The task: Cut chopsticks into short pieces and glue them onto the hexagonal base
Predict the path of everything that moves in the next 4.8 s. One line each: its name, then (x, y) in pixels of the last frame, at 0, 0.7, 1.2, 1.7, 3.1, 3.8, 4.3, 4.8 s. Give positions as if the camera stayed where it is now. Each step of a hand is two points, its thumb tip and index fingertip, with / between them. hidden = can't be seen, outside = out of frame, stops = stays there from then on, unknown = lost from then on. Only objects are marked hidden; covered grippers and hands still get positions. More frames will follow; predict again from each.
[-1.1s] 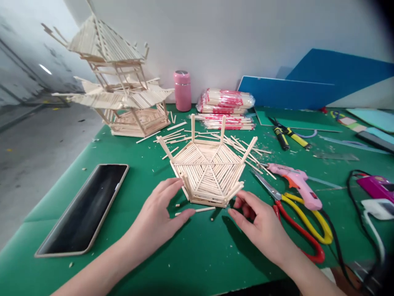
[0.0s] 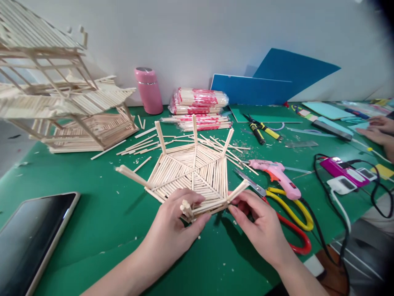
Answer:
left hand: (204, 212)/(205, 204) (204, 208)/(211, 210) (205, 209)/(212, 211) (205, 208)/(211, 211) (205, 209)/(210, 215) (204, 214)/(205, 202) (166, 227)/(173, 220) (173, 230)/(176, 235)
right hand: (233, 208)/(229, 200) (233, 205)/(229, 200) (233, 205)/(228, 200) (232, 204)/(227, 200) (231, 205)/(227, 201) (232, 207)/(227, 201) (280, 207)/(276, 194) (295, 216)/(293, 204)

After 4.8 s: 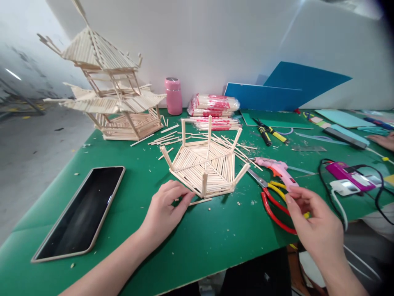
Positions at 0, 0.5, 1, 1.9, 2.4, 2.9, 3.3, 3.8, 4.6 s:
tiny chopstick piece: hidden hidden hidden (219, 218) (220, 220) (219, 221) (198, 213) (193, 206) hidden
tiny chopstick piece: hidden hidden hidden (222, 218) (222, 219) (239, 201) hidden hidden hidden
left hand: (192, 194)/(193, 199) (194, 205)/(195, 208) (191, 206)/(191, 212) (224, 219)/(221, 232) (224, 222)/(221, 231) (221, 222)/(221, 228) (195, 216)/(201, 219) (190, 208)/(197, 210) (194, 211)/(199, 212)
right hand: (288, 199)/(288, 191) (215, 213)/(207, 210) (214, 209)/(210, 215) (226, 222)/(224, 222) (228, 223)/(224, 225) (241, 213)/(242, 210) (275, 191)/(275, 189) (272, 191)/(273, 185) (263, 191)/(261, 185)

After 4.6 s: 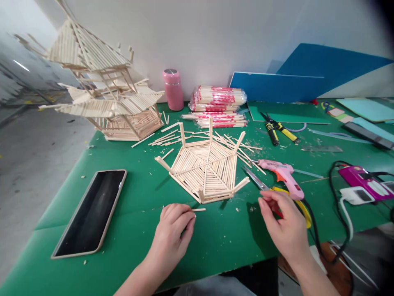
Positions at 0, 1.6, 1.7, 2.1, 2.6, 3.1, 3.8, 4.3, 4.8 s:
pink hot glue gun: (283, 173) (291, 168) (303, 169) (293, 182) (277, 201) (257, 225) (255, 223) stops
left hand: (191, 219)/(197, 220) (202, 208)/(207, 207) stops
right hand: (262, 202)/(262, 196) (290, 184)/(293, 183) (297, 186)/(297, 183) unknown

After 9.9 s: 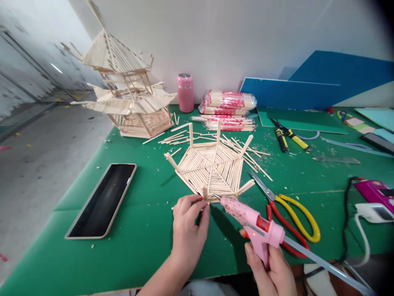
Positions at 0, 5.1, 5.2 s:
pink hot glue gun: (257, 226) (335, 207) (327, 195)
tiny chopstick piece: (208, 203) (208, 218) (206, 218)
left hand: (207, 208)/(210, 208) (207, 224)/(208, 230) (205, 225)/(207, 230)
right hand: (250, 247)/(249, 234) (327, 223)/(328, 226) (323, 214)/(322, 216)

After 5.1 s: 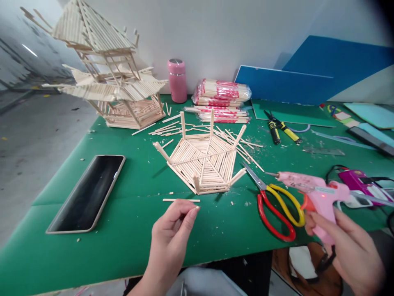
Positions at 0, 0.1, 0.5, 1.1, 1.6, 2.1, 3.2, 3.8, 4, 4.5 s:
pink hot glue gun: (319, 194) (313, 183) (292, 177) (296, 182) stops
tiny chopstick piece: (198, 207) (196, 207) (194, 208) (200, 200) (184, 194) (185, 188) (185, 187) (185, 185) (185, 185) hidden
left hand: (197, 213)/(198, 219) (195, 214)/(197, 219) (194, 214)/(197, 215) (200, 205)/(203, 206) (183, 198)/(186, 198) (183, 191)/(187, 196) (184, 189)/(188, 194) (184, 189)/(188, 195) (185, 189)/(188, 194) (186, 191)/(187, 194)
right hand: (311, 208)/(312, 211) (308, 200)/(307, 202) (288, 190)/(290, 177) (230, 191)/(226, 192) (217, 198)/(211, 196) stops

